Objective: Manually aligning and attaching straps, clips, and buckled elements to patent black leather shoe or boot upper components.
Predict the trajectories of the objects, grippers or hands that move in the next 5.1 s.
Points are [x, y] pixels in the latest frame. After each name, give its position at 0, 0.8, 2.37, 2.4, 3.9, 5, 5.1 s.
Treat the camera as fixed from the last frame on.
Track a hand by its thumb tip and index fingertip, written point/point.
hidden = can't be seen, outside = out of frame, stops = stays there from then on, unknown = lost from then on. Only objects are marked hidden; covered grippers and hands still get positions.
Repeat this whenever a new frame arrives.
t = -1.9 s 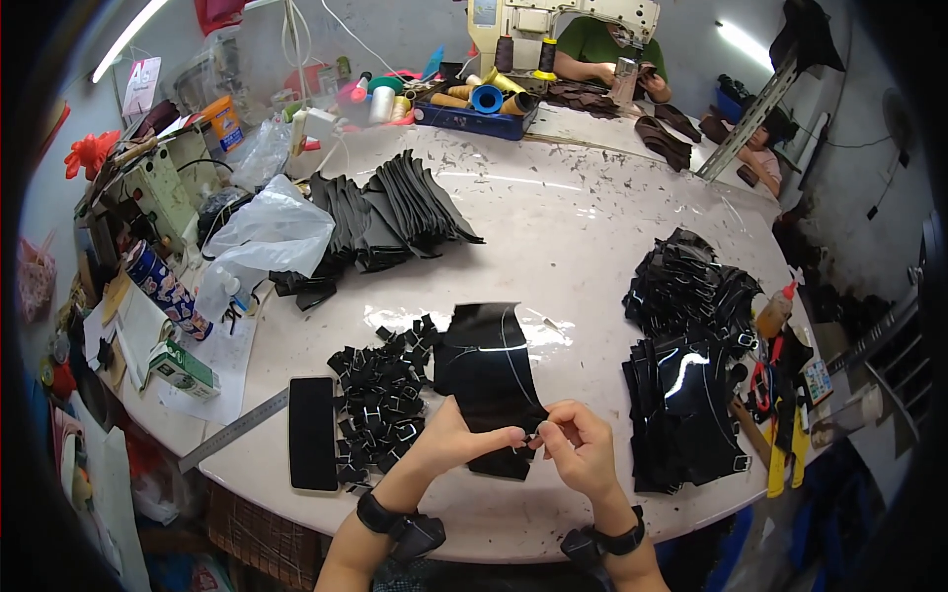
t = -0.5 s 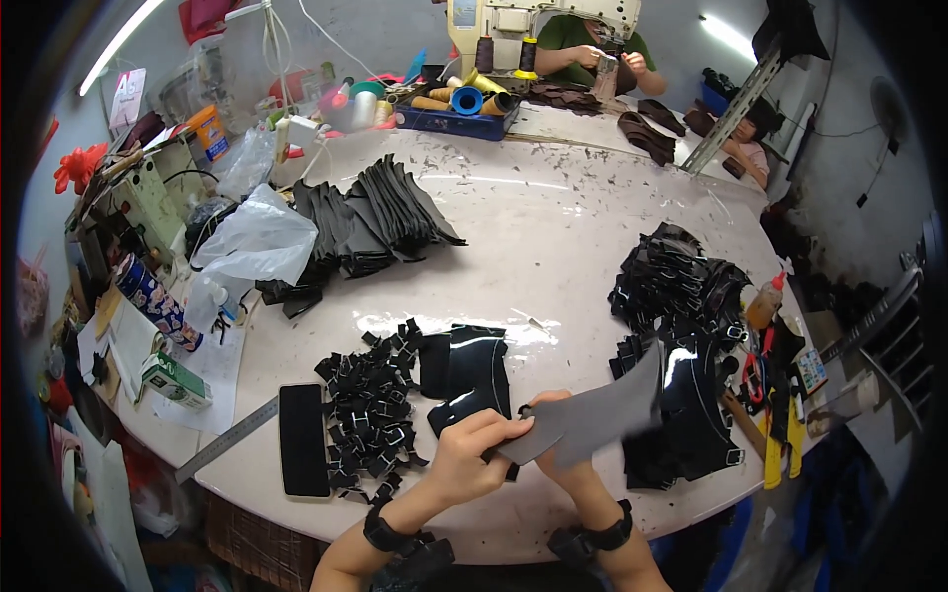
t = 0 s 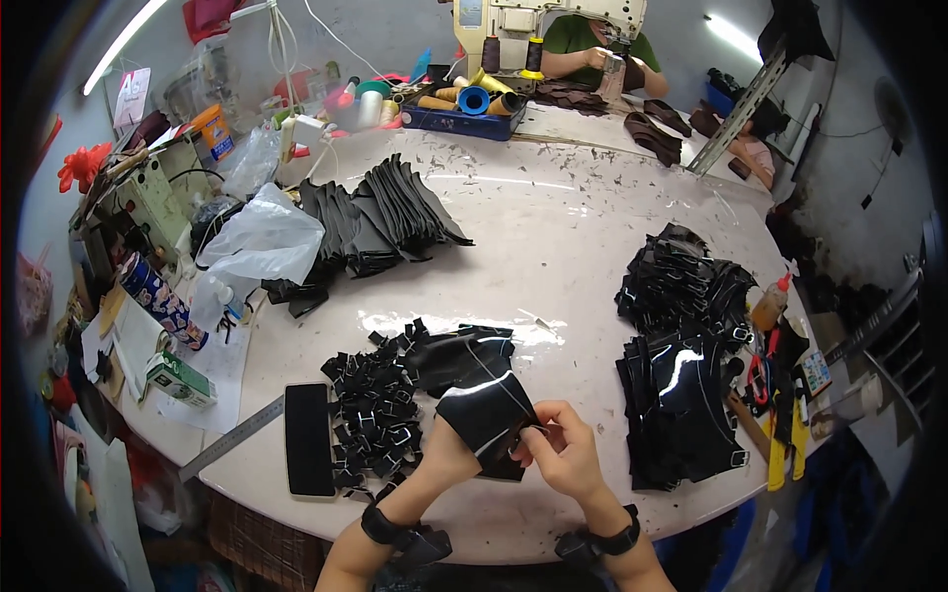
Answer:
black patent leather panel: [477, 397] [477, 400] [706, 382] [702, 386] [686, 401] stops
metal buckle with black strap: [530, 431] [536, 428] hidden hidden [727, 450] stops
metal buckle with black strap: hidden hidden hidden hidden [515, 417] [518, 419] [542, 409]
left hand: [514, 431]/[514, 410] [519, 431]/[527, 418] [442, 381]/[441, 364] [438, 380]/[437, 360] [507, 414]/[510, 407] [508, 416]/[507, 404] [496, 405]/[485, 387]
right hand: [524, 433]/[524, 418] [529, 426]/[546, 408] [736, 404]/[740, 392] [730, 410]/[734, 400] [506, 430]/[522, 426] [526, 425]/[528, 423] [545, 416]/[545, 416]

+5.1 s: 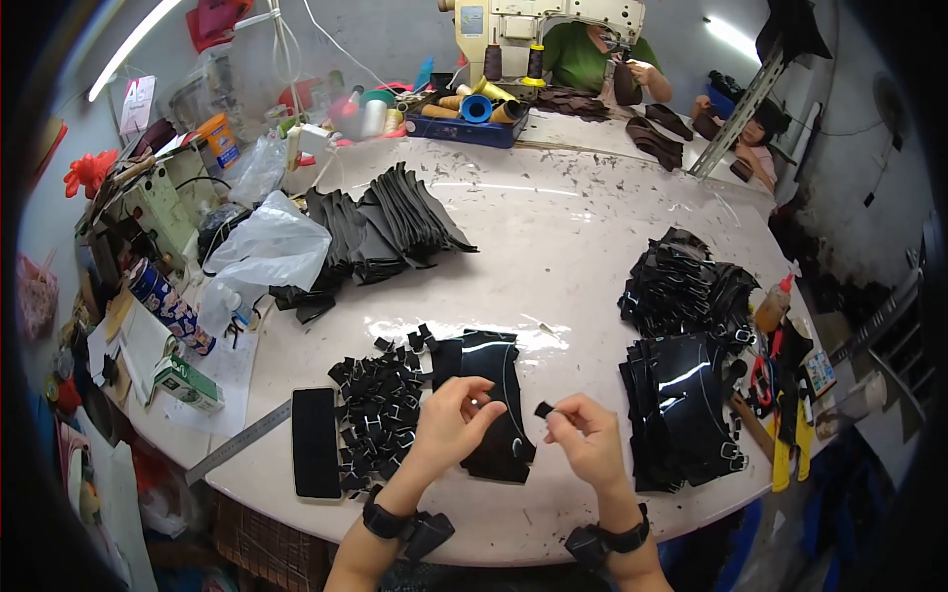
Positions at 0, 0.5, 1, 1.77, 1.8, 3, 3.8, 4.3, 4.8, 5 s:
black patent leather panel: [493, 392] [493, 405] [483, 393] [485, 394] [485, 394] [490, 382] [499, 362] [476, 402] [484, 402] [480, 378]
metal buckle with black strap: [545, 411] [548, 411] [541, 428] [528, 438] [527, 438] [538, 432] [540, 430] [526, 439] [535, 425] [534, 428]
left hand: [500, 408]/[489, 391] [484, 407]/[470, 398] [465, 379]/[464, 364] [520, 442]/[518, 402] [519, 443]/[518, 403] [519, 442]/[522, 417] [510, 413]/[523, 409] [520, 437]/[520, 425] [513, 436]/[518, 406] [514, 423]/[510, 399]
right hand: [548, 418]/[548, 418] [554, 416]/[554, 418] [540, 434]/[538, 434] [541, 436]/[539, 435] [540, 437]/[539, 436] [533, 431]/[539, 421] [527, 435]/[533, 407] [522, 440]/[526, 430] [534, 424]/[547, 417] [537, 427]/[546, 421]

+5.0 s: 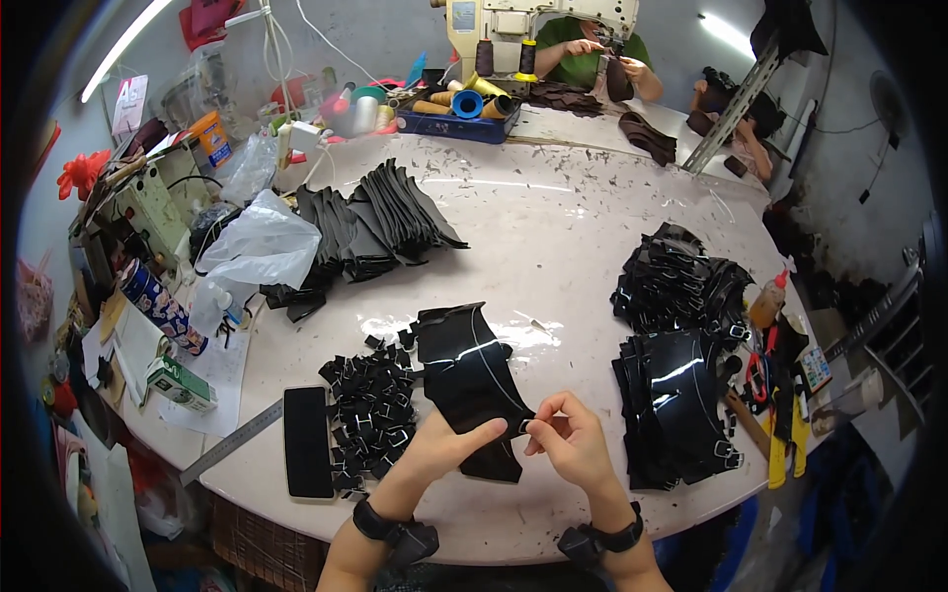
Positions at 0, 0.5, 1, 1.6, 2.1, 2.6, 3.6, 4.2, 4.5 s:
black patent leather panel: [683, 397] [683, 397] [567, 358] [682, 401] hidden hidden hidden hidden hidden
black patent leather panel: [471, 376] [480, 392] [566, 358] [686, 396] [673, 400] stops
metal buckle with black strap: [526, 426] [531, 442] hidden hidden hidden [727, 454] stops
left hand: [505, 421]/[501, 396] [506, 429]/[510, 407] [525, 454]/[527, 410] outside unknown
right hand: [529, 425]/[538, 419] [535, 438]/[541, 433] [612, 414]/[617, 403] [712, 401]/[725, 394] [679, 418]/[687, 400] [551, 409]/[547, 400] [491, 439]/[506, 413] [522, 420]/[526, 419] [512, 430]/[514, 423]

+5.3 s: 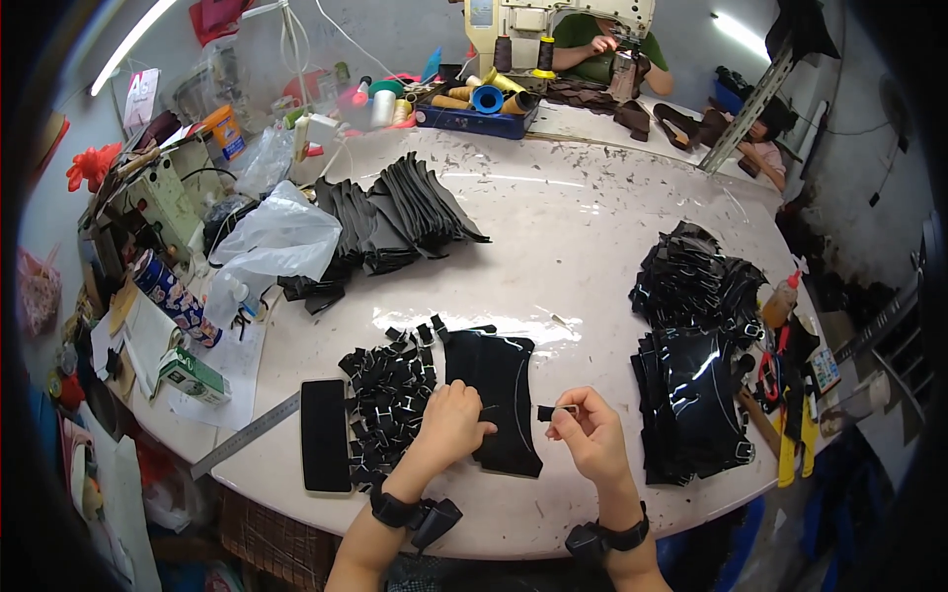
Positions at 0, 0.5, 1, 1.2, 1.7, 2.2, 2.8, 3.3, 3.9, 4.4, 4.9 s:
black patent leather panel: [499, 397] [480, 361] [495, 385] [491, 380] [484, 383] [497, 386] [628, 377] [495, 406] [499, 389] [499, 386] [489, 379]
left hand: [489, 424]/[474, 407] [455, 367]/[448, 366] [523, 422]/[526, 400] [531, 422]/[531, 405] [530, 422]/[525, 403] [525, 430]/[530, 411] [501, 409]/[534, 411] [514, 435]/[524, 417] [524, 435]/[533, 412] [525, 417]/[521, 396] [519, 417]/[519, 402]
right hand: [555, 413]/[556, 410] [551, 415]/[554, 408] [554, 418]/[560, 412] [552, 418]/[559, 414] [544, 414]/[549, 409] [543, 427]/[550, 412] [548, 421]/[556, 402] [536, 428]/[535, 412] [542, 420]/[552, 406] [556, 415]/[564, 412] [549, 413]/[562, 406]

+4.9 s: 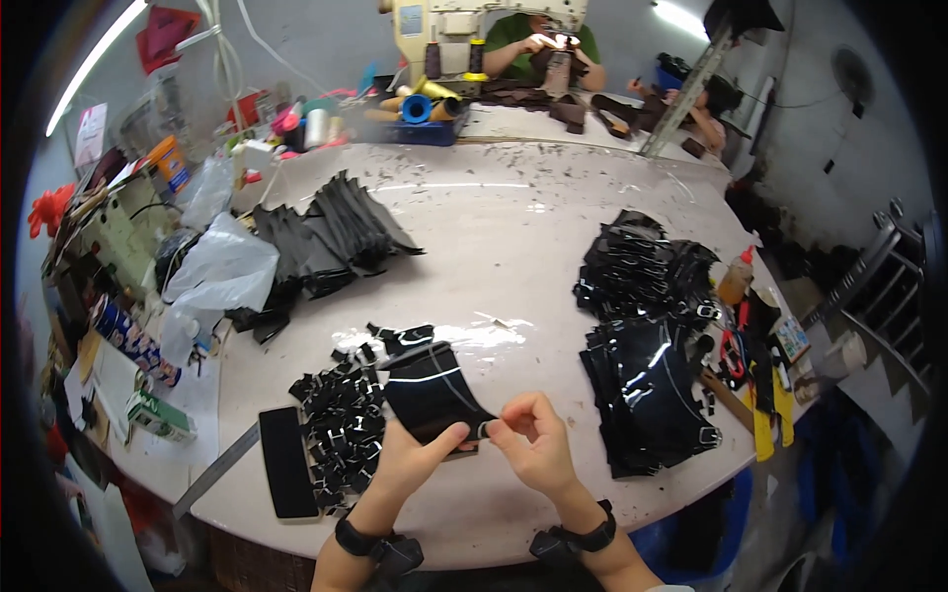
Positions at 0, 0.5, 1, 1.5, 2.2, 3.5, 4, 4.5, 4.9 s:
black patent leather panel: [432, 392] [659, 351] [660, 382] [650, 386] stops
metal buckle with black strap: [486, 429] [616, 416] [711, 394] [699, 416] stops
metal buckle with black strap: hidden hidden hidden hidden [438, 399] [484, 442] [479, 437] [487, 441] [491, 432]
left hand: [465, 428]/[464, 413] [431, 411]/[426, 385] [374, 394]/[377, 372] [383, 373]/[378, 373] [419, 390]/[429, 393] [470, 431]/[475, 435] [466, 425]/[470, 424] [473, 435]/[480, 424] [461, 419]/[448, 417]
right hand: [494, 421]/[507, 412] [677, 396]/[684, 386] [698, 384]/[707, 381] unknown

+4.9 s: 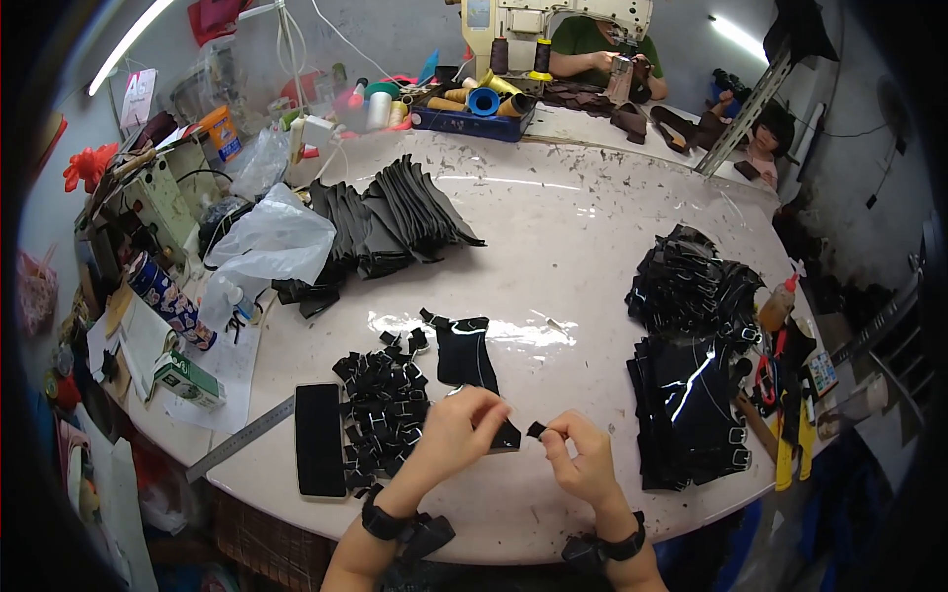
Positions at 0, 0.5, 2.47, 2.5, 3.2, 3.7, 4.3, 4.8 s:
black patent leather panel: [468, 367] [476, 387] [498, 391] [498, 391] [497, 396] [542, 383] [496, 377] [500, 396]
left hand: [509, 414]/[495, 411] [484, 421]/[451, 396] [529, 440]/[533, 415] [529, 440]/[533, 416] [528, 442]/[536, 420] [542, 453]/[542, 429] [531, 434]/[532, 422] [526, 450]/[537, 428]
right hand: [543, 436]/[546, 440] [549, 431]/[552, 435] [548, 437]/[549, 437] [547, 437]/[548, 437] [539, 438]/[552, 417] [545, 435]/[554, 427] [538, 441]/[545, 424] [541, 441]/[549, 431]

